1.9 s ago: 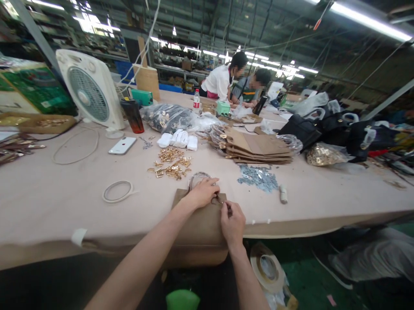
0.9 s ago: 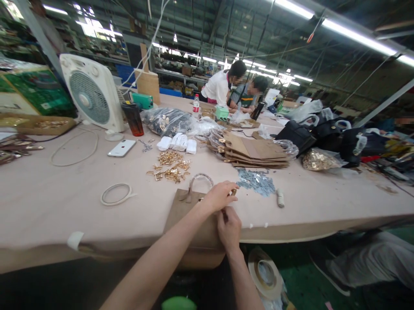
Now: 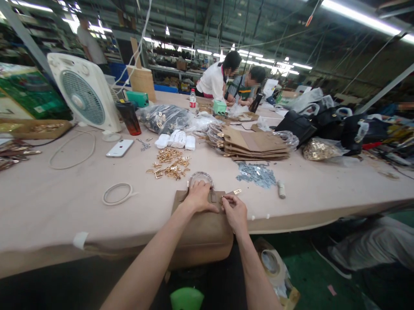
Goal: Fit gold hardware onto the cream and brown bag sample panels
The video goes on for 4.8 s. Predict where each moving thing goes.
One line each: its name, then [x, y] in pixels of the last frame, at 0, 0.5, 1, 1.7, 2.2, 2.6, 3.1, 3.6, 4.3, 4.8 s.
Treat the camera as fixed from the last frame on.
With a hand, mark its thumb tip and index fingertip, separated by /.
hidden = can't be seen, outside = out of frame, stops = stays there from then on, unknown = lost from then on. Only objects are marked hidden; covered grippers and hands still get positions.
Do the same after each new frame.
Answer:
left hand: [219, 213]/[211, 189] [220, 208]/[209, 192] [219, 207]/[209, 193] [219, 206]/[209, 193] [219, 206]/[209, 193] [219, 207]/[209, 193] [220, 209]/[208, 194] [219, 200]/[210, 188] [182, 176]/[183, 169] [184, 177]/[181, 167]
right hand: [223, 197]/[224, 198] [222, 199]/[222, 198] [221, 199]/[221, 198] [216, 199]/[218, 198] [218, 198]/[216, 195] [218, 197]/[215, 195] [215, 198]/[223, 185] [217, 192]/[223, 185] stops

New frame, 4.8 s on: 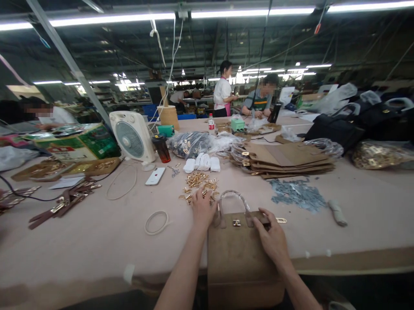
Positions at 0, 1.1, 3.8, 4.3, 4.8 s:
brown and cream bag panel with handle: [243, 257] [242, 251] [249, 221] [245, 251] [245, 254]
right hand: [257, 218]/[259, 210] [258, 218]/[260, 209] [269, 219]/[268, 212] [273, 219]/[270, 211] [264, 219]/[259, 213]

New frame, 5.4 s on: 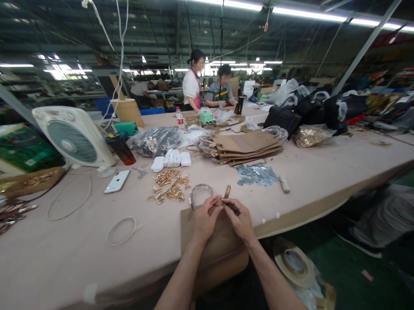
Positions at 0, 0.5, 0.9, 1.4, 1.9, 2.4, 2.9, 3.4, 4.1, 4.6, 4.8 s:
gold metal strap loop: [221, 201] [222, 202] [224, 202] [225, 206] [226, 206] [226, 206] [225, 210] [223, 211] [223, 207] stops
left hand: [221, 207]/[219, 197] [222, 208]/[218, 197] [221, 206]/[222, 198] [224, 210]/[226, 202] [225, 211]/[225, 203] [225, 211]/[225, 204] [221, 205]/[224, 204] [221, 205]/[224, 205] [196, 222]/[191, 214] [182, 212]/[179, 213] [184, 207]/[186, 204]
right hand: [226, 207]/[223, 201] [226, 206]/[223, 202] [227, 206]/[222, 204] [229, 205]/[228, 213] [229, 205]/[226, 212] [229, 206]/[224, 210] [226, 208]/[221, 207] [225, 211]/[221, 207] [224, 208]/[221, 206] stops

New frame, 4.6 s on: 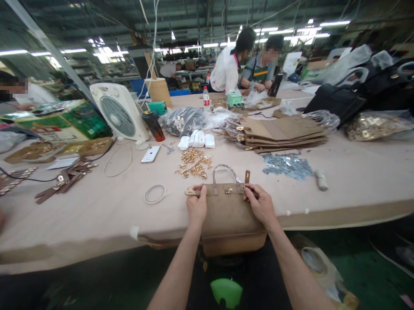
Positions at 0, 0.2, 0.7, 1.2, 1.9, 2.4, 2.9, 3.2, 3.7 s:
gold metal strap loop: [245, 197] [246, 196] [224, 195] [214, 188] stops
left hand: [205, 187]/[202, 187] [208, 183]/[209, 182] stops
right hand: [247, 189]/[243, 187] [247, 189]/[244, 186] [227, 198]/[224, 192] [216, 189]/[215, 186] [215, 188]/[213, 186] [215, 191]/[210, 185] [232, 189]/[233, 187] [232, 186]/[230, 186] [229, 189]/[228, 185]

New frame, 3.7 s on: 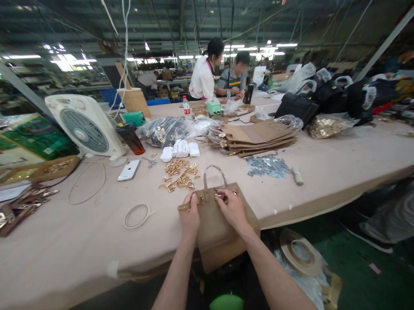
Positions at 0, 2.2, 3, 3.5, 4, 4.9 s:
brown and cream bag panel with handle: [226, 223] [186, 299] [227, 226] [226, 232] [228, 233] [223, 217]
left hand: [194, 195]/[196, 191] [120, 247]/[126, 216] [206, 205]/[198, 195] [204, 207]/[199, 200] [229, 213]/[223, 201] [233, 205]/[232, 198]
right hand: [218, 198]/[217, 193] outside/[219, 280] [248, 203]/[248, 198] [244, 203]/[244, 199] [243, 202]/[240, 197] [281, 181]/[274, 178]

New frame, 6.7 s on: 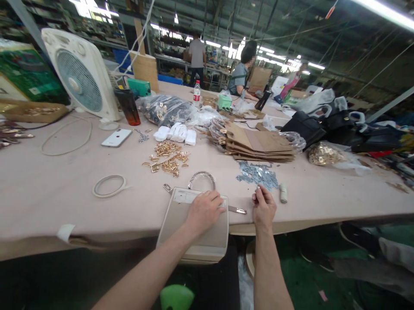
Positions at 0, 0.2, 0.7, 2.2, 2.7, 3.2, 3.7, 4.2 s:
small grey metal backing plate: [258, 187] [244, 188] [227, 200] [221, 204] stops
left hand: [225, 209]/[223, 205] [226, 208]/[223, 207] [225, 212]/[222, 200] [225, 208]/[224, 198] [225, 208]/[225, 197] [225, 209]/[225, 198] [213, 216]/[212, 202] [204, 209]/[204, 198]
right hand: [258, 190]/[258, 186] [244, 192]/[244, 188] [228, 200]/[228, 198] [238, 198]/[236, 194] [255, 181]/[254, 178] [240, 178]/[243, 172] [241, 180]/[241, 177] [242, 180]/[241, 178]

